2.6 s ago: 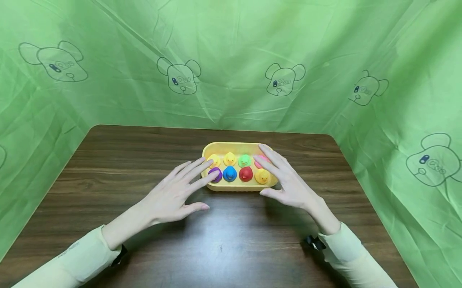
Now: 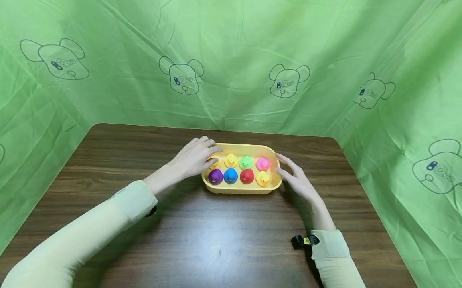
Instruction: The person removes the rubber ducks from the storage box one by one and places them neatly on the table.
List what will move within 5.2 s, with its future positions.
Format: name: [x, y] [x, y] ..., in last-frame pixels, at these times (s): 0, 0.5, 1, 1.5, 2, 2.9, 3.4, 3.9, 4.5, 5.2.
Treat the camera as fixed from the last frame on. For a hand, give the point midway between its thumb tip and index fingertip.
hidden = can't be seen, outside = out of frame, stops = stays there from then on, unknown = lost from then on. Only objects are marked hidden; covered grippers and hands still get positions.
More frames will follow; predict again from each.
yellow rubber duck: [214, 163] [214, 163] [216, 161] [216, 161] [217, 161] [217, 158] [214, 152] [205, 151] [194, 151] [193, 159]
left hand: [218, 156] [216, 159] [217, 161] [216, 162] [216, 164] [218, 157] [215, 152] [205, 150] [195, 151] [193, 156]

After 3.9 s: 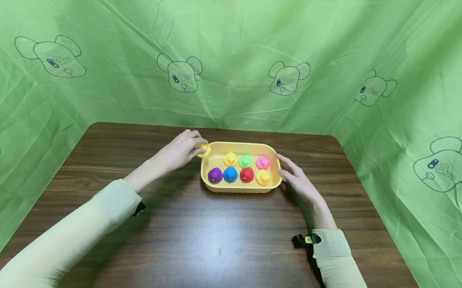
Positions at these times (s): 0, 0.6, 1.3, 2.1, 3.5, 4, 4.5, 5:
yellow rubber duck: [204, 150] [193, 150] [192, 158] stops
left hand: [204, 149] [194, 150] [192, 154] [192, 157] [196, 151] [211, 147] [226, 152] [234, 155]

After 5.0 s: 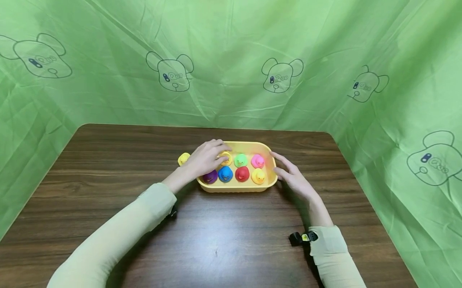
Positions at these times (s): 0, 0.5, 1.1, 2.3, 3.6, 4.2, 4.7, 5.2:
yellow rubber duck: [226, 158] [226, 158] [226, 159] [226, 157] [200, 146] [179, 147] [171, 150] [167, 158]
left hand: [228, 155] [229, 157] [228, 158] [228, 155] [200, 144] [177, 146] [168, 149] [164, 157]

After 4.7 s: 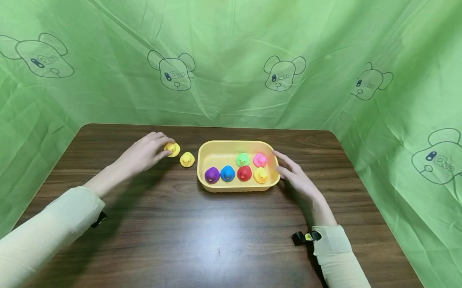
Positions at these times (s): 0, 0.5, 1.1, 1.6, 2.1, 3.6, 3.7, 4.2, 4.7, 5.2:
yellow rubber duck: [173, 149] [169, 157] stops
left hand: [170, 148] [166, 156] [167, 158] [167, 159] [172, 152] [214, 150] [218, 150] [235, 148] [243, 151] [246, 153]

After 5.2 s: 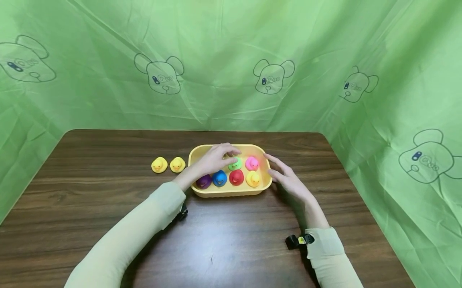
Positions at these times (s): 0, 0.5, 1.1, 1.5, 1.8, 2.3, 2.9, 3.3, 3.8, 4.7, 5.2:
green rubber duck: [235, 163] [236, 163] [235, 163] [236, 163] [235, 162] [234, 162] [227, 162] [219, 161] [209, 158] [180, 155] [160, 154]
left hand: [238, 157] [239, 161] [237, 162] [238, 161] [238, 160] [237, 160] [230, 161] [222, 160] [210, 157] [178, 152] [158, 152]

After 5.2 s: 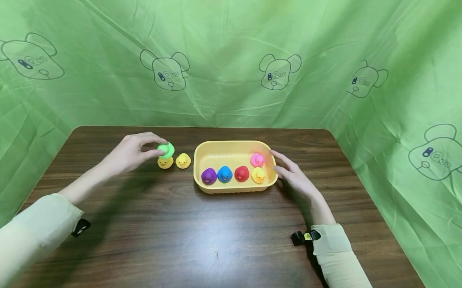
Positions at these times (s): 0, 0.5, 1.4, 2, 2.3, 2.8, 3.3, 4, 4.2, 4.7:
green rubber duck: [166, 150] [153, 152] [145, 158] [145, 161] stops
left hand: [164, 148] [150, 150] [141, 156] [141, 159] [142, 160] [143, 160] [148, 154] [170, 146] [180, 145] [207, 145]

